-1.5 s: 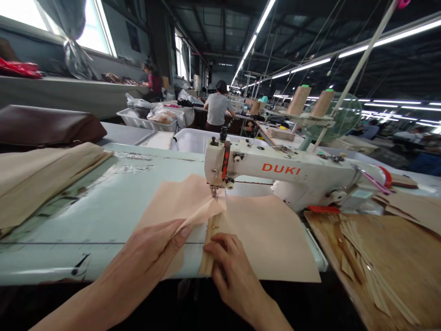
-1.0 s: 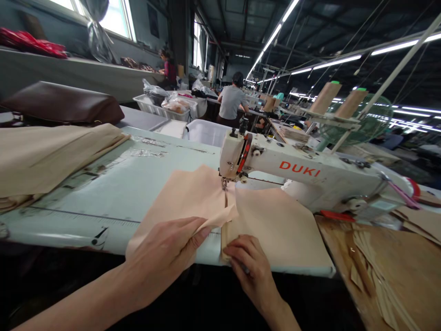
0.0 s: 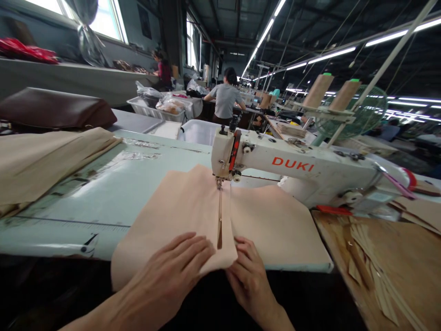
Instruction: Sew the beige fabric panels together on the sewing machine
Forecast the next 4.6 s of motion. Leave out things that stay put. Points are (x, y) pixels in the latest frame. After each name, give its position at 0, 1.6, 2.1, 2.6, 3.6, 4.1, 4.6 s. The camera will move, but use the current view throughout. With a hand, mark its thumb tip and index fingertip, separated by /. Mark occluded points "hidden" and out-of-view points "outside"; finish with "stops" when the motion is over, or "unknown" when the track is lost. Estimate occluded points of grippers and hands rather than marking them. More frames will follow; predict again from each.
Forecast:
beige fabric panels with zipper: (218, 225) (217, 214) (215, 205) (215, 201) (212, 191) (210, 183) (209, 181)
right hand: (230, 266)/(221, 270) (225, 222)/(215, 214) (226, 211)/(214, 202) (222, 194)/(221, 193) (232, 191)/(226, 189) stops

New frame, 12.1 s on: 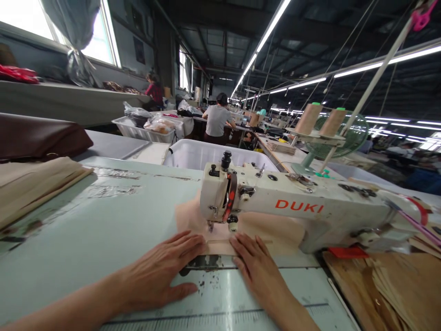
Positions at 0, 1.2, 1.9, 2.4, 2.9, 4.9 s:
left hand: (194, 287)/(209, 247) (202, 276)/(215, 235) (201, 276)/(215, 239) (199, 275)/(218, 242) (198, 272)/(217, 236) unknown

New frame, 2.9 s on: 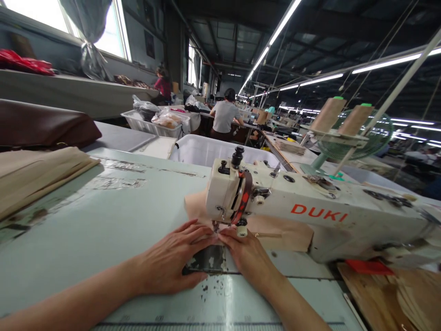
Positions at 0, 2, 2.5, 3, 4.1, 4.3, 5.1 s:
beige fabric panels with zipper: (254, 229) hidden hidden (260, 230) outside outside outside

